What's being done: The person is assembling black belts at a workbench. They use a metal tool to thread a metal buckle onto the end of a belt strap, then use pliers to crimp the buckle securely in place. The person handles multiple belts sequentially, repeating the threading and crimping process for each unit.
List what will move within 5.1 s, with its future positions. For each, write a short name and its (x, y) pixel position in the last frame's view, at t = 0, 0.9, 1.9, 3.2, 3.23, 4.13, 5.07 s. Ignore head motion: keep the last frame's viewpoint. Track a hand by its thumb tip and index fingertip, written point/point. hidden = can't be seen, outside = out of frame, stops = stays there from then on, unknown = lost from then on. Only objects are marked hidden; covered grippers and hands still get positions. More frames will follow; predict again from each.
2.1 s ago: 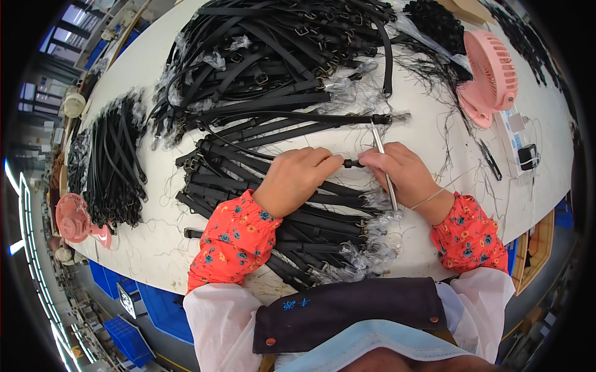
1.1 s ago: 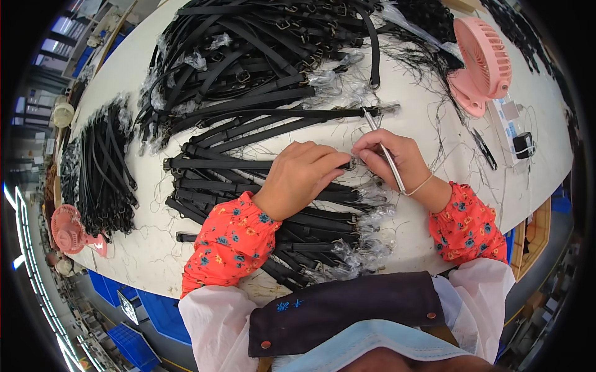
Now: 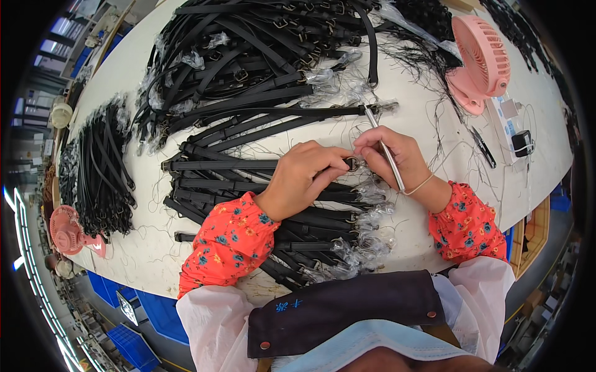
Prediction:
silver pen-shaped metal tool: (386, 149) (395, 145) (394, 145) (405, 147) (405, 148) (399, 147) (391, 149)
left hand: (338, 171)/(342, 165) (333, 162)/(331, 159) (333, 166)/(331, 162) (325, 172)/(330, 161) (324, 172)/(330, 163) (333, 171)/(336, 163) unknown
right hand: (364, 151)/(359, 143) (373, 149)/(360, 159) (368, 150)/(360, 167) (378, 146)/(363, 145) (379, 146)/(364, 144) (375, 149)/(359, 151) (366, 153)/(355, 161)

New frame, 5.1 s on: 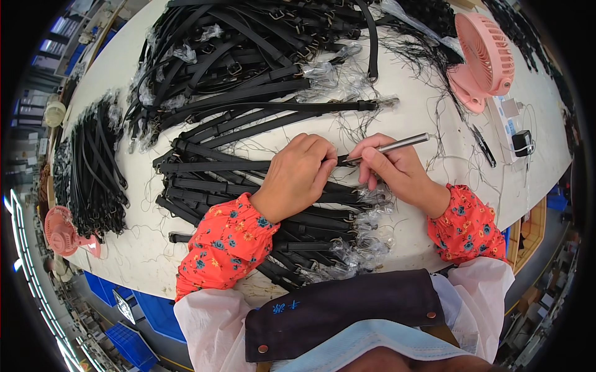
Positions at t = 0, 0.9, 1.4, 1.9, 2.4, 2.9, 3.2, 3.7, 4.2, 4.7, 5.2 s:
black belt strap with metal clasp: (265, 166) (266, 166) (265, 166) (264, 167) (265, 166) (266, 170) (265, 170) (264, 170) (262, 163) (254, 149) (256, 139)
silver pen-shaped metal tool: (391, 146) (389, 150) (389, 151) (392, 154) (397, 146) (397, 145) (387, 155) (395, 154) (378, 161) (383, 161) (380, 167)
right hand: (365, 150)/(353, 158) (362, 155)/(350, 161) (362, 156)/(349, 162) (365, 157)/(349, 159) (370, 147)/(356, 149) (370, 147)/(357, 157) (362, 159)/(352, 170) (366, 157)/(354, 164) (355, 168)/(351, 152) (355, 160)/(356, 145) (353, 165)/(356, 154)

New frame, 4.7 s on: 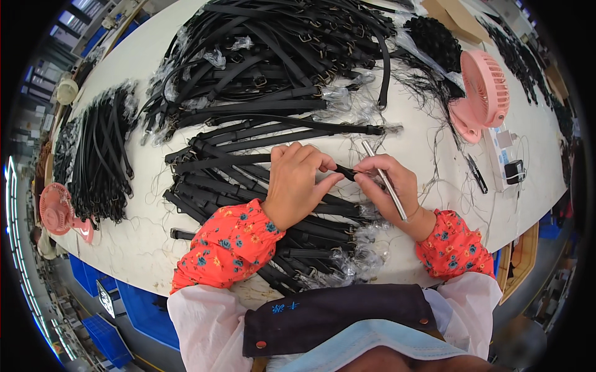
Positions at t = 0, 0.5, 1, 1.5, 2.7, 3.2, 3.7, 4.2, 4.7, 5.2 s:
black belt strap with metal clasp: (268, 158) (271, 149) (272, 146) (272, 144) (277, 149) stops
silver pen-shaped metal tool: (385, 180) (382, 186) (387, 178) (378, 188) (382, 180) (399, 165) (396, 166) (390, 166) (388, 167) (395, 164)
right hand: (359, 178)/(362, 164) (357, 182)/(361, 172) (360, 177)/(363, 167) (356, 183)/(359, 175) (365, 173)/(361, 159) (380, 164)/(363, 166) (373, 165)/(359, 169) (367, 168)/(354, 171) (365, 169)/(353, 170) (374, 163)/(359, 164)

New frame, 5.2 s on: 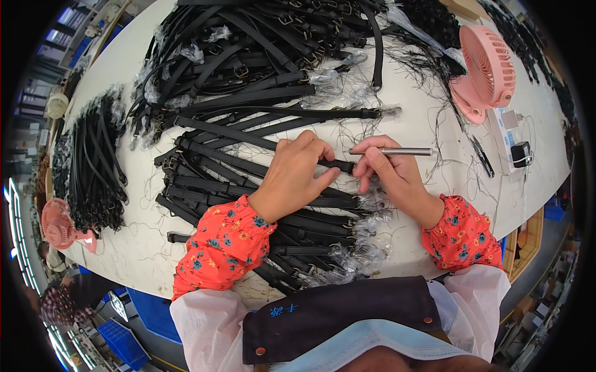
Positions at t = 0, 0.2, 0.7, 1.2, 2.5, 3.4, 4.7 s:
black belt strap with metal clasp: (266, 144) (268, 144) (267, 148) (275, 156) (263, 182) stops
silver pen-shaped metal tool: (394, 151) (395, 151) (412, 160) (490, 176) (389, 182) stops
black thread snips: (481, 155) (481, 155) (481, 155) (480, 152) (367, 157) stops
left hand: (333, 173)/(329, 159) (334, 172)/(327, 164) (323, 167)/(327, 151) (325, 168)/(327, 158) (333, 161)/(342, 158) stops
right hand: (371, 150)/(355, 152) (372, 151)/(356, 152) (396, 147)/(386, 135) (487, 164)/(490, 155) (364, 172)/(370, 152) stops

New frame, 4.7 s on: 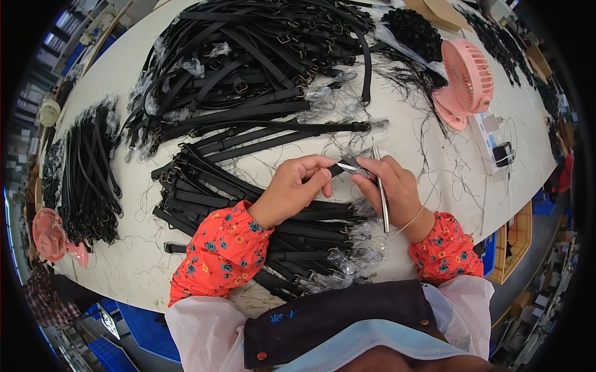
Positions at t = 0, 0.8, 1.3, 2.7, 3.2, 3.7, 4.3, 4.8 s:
black belt strap with metal clasp: (263, 193) (260, 189) (265, 167) (264, 171) (265, 170) (265, 171) (265, 172) (272, 175)
silver pen-shaped metal tool: (381, 189) (401, 166) (376, 192) (384, 164) (386, 165) (394, 168) (372, 199) (361, 201)
black thread snips: (360, 169) (378, 147) stops
left hand: (329, 173)/(335, 168) (322, 176)/(328, 170) (325, 181)/(331, 170) (331, 177)/(328, 175) (328, 173)/(325, 172) (319, 170)/(323, 160) (323, 179)/(326, 165) (320, 176)/(319, 174)
right hand: (356, 180)/(361, 159) (385, 151)/(386, 142) (357, 186)/(354, 178) (356, 172)/(343, 175) (356, 172)/(342, 174) (362, 172)/(346, 172) (348, 194)/(343, 177) (341, 193)/(341, 176)

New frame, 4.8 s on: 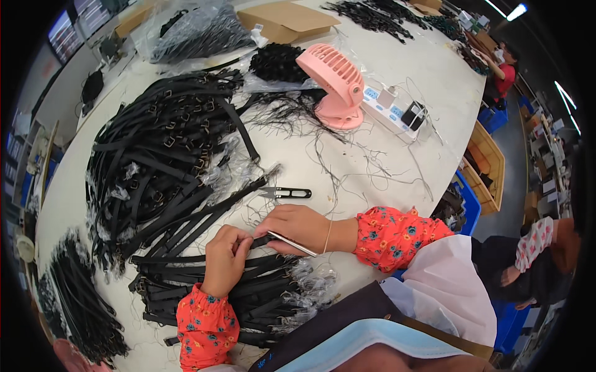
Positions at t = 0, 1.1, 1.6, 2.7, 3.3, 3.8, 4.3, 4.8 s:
silver pen-shaped metal tool: (291, 244) (299, 233) (302, 220) (304, 225) (314, 204) (302, 222) (312, 213) (302, 203)
black thread snips: (286, 193) (286, 193) (286, 193) (286, 193) (281, 193) (279, 222) (274, 198) (278, 197)
left hand: (249, 240)/(246, 239) (252, 242)/(253, 243) (220, 225)/(217, 218) (258, 243)/(255, 226) (251, 242)/(253, 228) (248, 239)/(250, 228) (255, 243)/(254, 237) (254, 237)/(252, 236)
right hand: (272, 245)/(261, 233) (273, 245)/(260, 224) (276, 233)/(265, 212) (278, 221)/(268, 212) (295, 195)/(281, 188) (281, 229)/(275, 216) (282, 206)/(272, 190) (278, 221)/(270, 229)

